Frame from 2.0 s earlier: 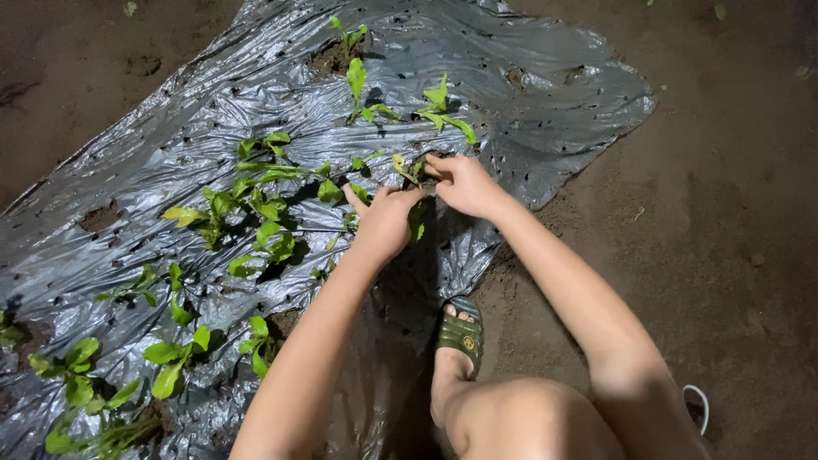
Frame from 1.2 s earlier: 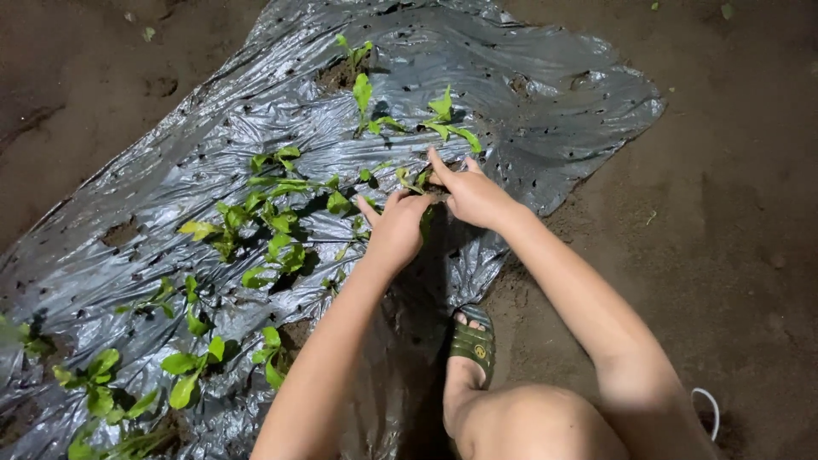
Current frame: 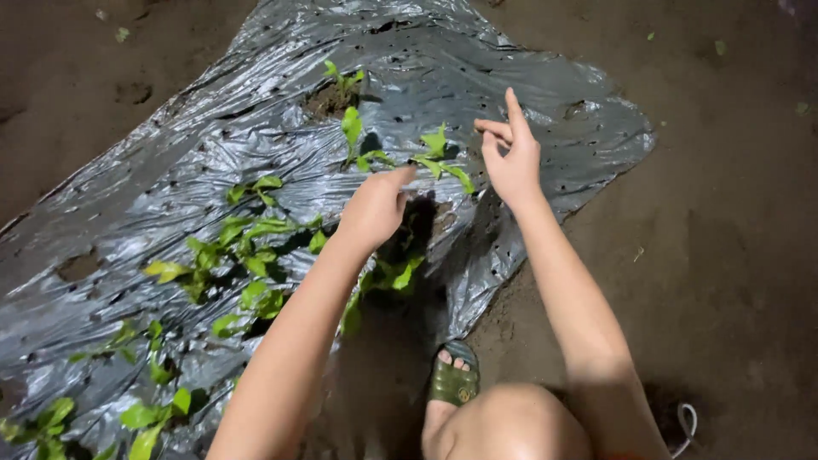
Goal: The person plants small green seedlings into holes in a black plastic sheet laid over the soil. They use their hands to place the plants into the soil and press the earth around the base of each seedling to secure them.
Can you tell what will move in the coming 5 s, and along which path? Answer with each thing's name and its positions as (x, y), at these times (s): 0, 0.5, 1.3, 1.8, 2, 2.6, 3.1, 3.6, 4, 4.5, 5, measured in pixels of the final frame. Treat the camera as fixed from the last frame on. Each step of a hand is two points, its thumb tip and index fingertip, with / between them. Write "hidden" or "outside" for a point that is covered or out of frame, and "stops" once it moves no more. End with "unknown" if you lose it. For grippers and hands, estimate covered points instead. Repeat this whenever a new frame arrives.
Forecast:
green seedling with long leaves: (438, 158) (447, 159) (419, 131) (408, 129) (409, 129) (402, 127) (390, 106) (360, 107) (359, 112) (357, 113) (371, 112)
left hand: (401, 193)/(414, 172) (425, 160)/(435, 155) (406, 151)/(406, 145) (403, 148)/(398, 153) (404, 147)/(398, 153) (394, 142)/(399, 140) (390, 128)/(384, 128) (362, 130)/(358, 128) (361, 135)/(357, 131) (360, 136)/(355, 132) (377, 134)/(367, 132)
right hand: (488, 135)/(511, 91) (487, 140)/(508, 101) (479, 148)/(496, 107) (455, 163)/(450, 124) (443, 162)/(431, 136) (450, 156)/(441, 120) (432, 168)/(428, 150) (399, 169)/(410, 156) (394, 171)/(411, 163) (393, 172)/(406, 155) (415, 167)/(413, 155)

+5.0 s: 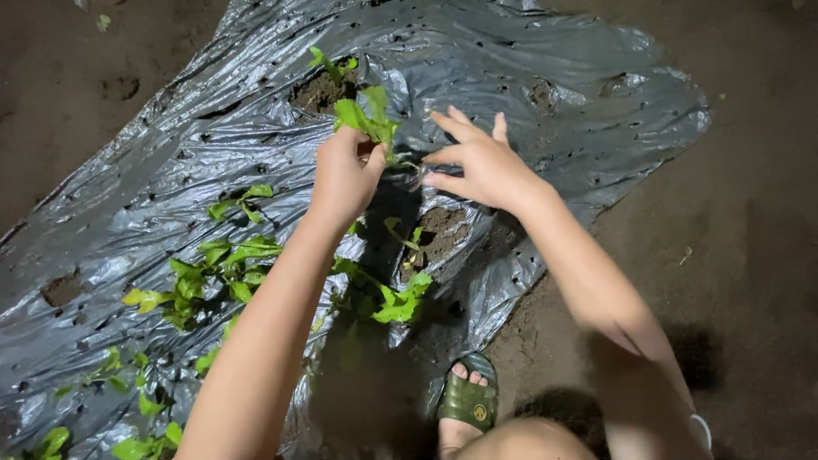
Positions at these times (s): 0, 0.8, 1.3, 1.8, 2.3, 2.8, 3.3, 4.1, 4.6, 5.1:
green seedling with long leaves: (371, 121) (402, 133) (416, 142) (423, 143) (415, 136) (424, 132) (433, 128) (425, 140) (425, 145) (436, 137)
left hand: (380, 147)/(369, 143) (401, 147)/(405, 149) (405, 156)/(408, 157) (412, 160)/(408, 161) (405, 150)/(401, 144) (423, 153)/(408, 144) (403, 177)/(408, 167) (411, 196)/(414, 194) (401, 182)/(392, 175) (423, 163)/(425, 155)
right hand: (426, 183)/(424, 167) (455, 170)/(455, 157) (427, 187)/(435, 158) (416, 195)/(426, 175) (429, 195)/(436, 164) (415, 159)/(423, 155) (439, 153)/(441, 141) (425, 160)/(431, 119) (437, 171)/(434, 149) (446, 192)/(451, 174)

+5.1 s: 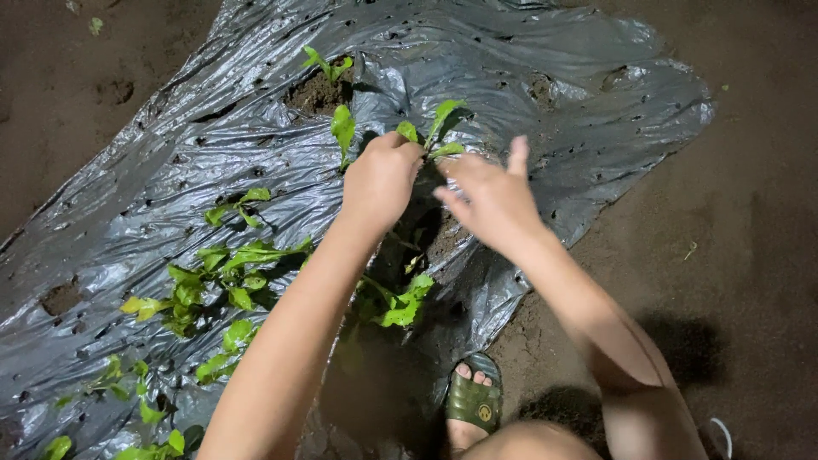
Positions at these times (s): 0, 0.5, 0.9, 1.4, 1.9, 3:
left hand: (416, 164)/(418, 155) (409, 171)/(409, 168) (407, 183)/(407, 175) (393, 218)/(392, 193) outside outside
right hand: (440, 192)/(445, 174) (432, 208)/(435, 196) (416, 213)/(423, 189) (536, 164)/(542, 151) (430, 227)/(434, 184) (167, 424)/(93, 407)

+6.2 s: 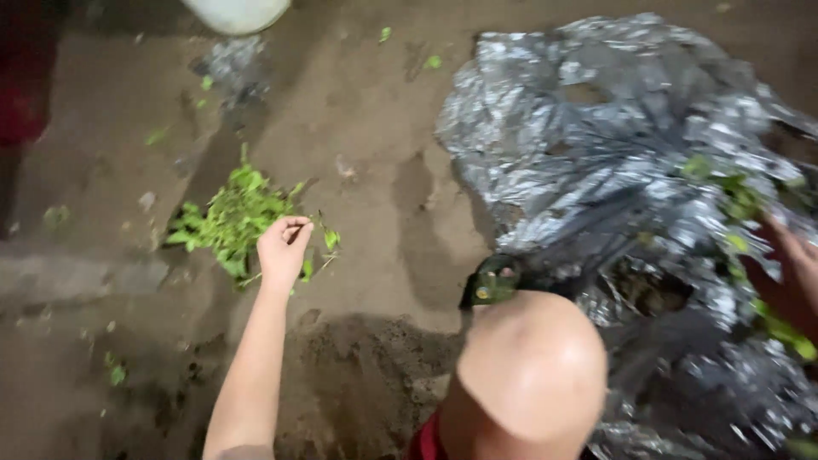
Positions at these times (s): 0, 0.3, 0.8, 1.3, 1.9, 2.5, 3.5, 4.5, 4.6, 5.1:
small green seedling: (308, 256) (457, 189) outside outside outside outside outside outside outside outside
left hand: (309, 227)/(309, 226) (457, 177)/(459, 174) outside outside outside (815, 304)/(797, 307) outside outside outside outside
right hand: (742, 259)/(753, 219) (761, 281)/(791, 235) outside outside outside outside outside outside outside outside

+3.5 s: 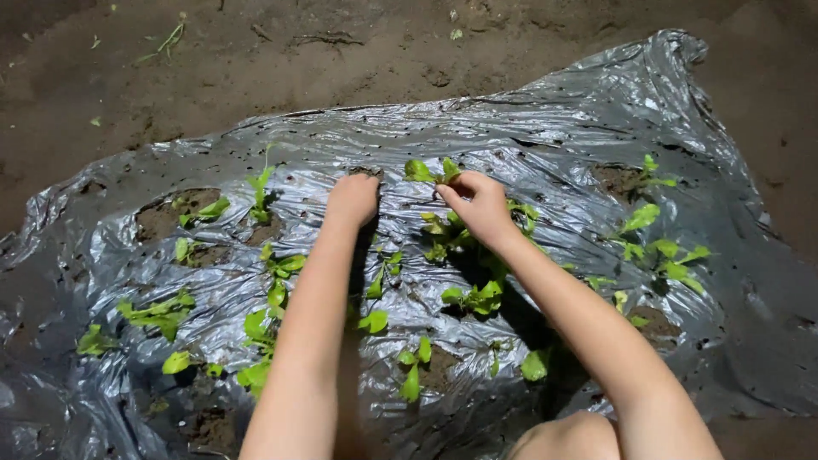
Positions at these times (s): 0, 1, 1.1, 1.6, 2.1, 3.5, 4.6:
small green seedling: (432, 172) (432, 166) (426, 159) (350, 161) (357, 175) stops
left hand: (374, 186)/(372, 190) (404, 180)/(374, 191) (390, 187)/(375, 185) (320, 193)/(329, 191) (328, 201)/(338, 202) (344, 189)/(339, 158) (303, 277)/(310, 227)
right hand: (439, 189)/(445, 190) (441, 181)/(447, 185) (436, 175)/(441, 177) (365, 169)/(367, 167) (372, 186)/(377, 186) (384, 177)/(360, 155) (410, 179)/(411, 128)

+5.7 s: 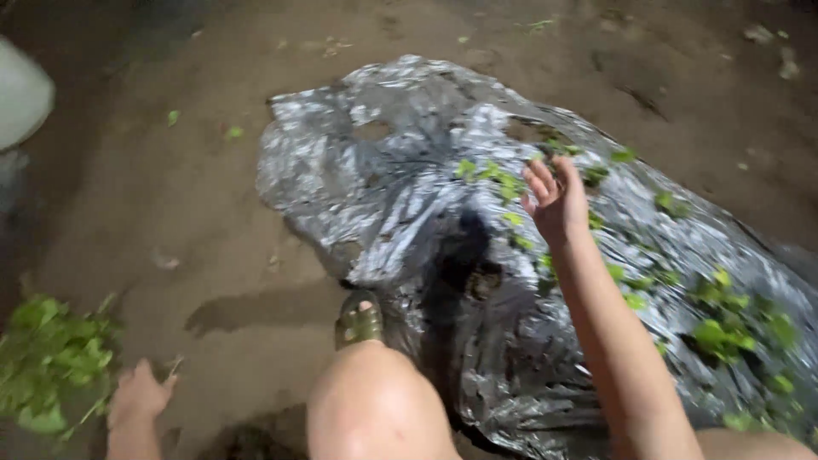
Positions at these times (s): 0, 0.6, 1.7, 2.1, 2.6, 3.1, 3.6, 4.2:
thin pale plant stem: (173, 367) (173, 367) (173, 367) (189, 355) (208, 342) (323, 263) (437, 205) hidden
left hand: (176, 374)/(147, 369) (130, 391)/(110, 382) (127, 377)/(127, 379) (182, 378)/(191, 365) (205, 349)/(196, 353) (319, 270)/(319, 264) (427, 209)/(428, 205) (591, 230)/(584, 228)
right hand: (560, 159)/(555, 162) (470, 238)/(458, 214) (480, 273)/(456, 242) (475, 274)/(454, 245) (488, 280)/(475, 249) (553, 299)/(540, 269) (669, 360)/(673, 326) outside

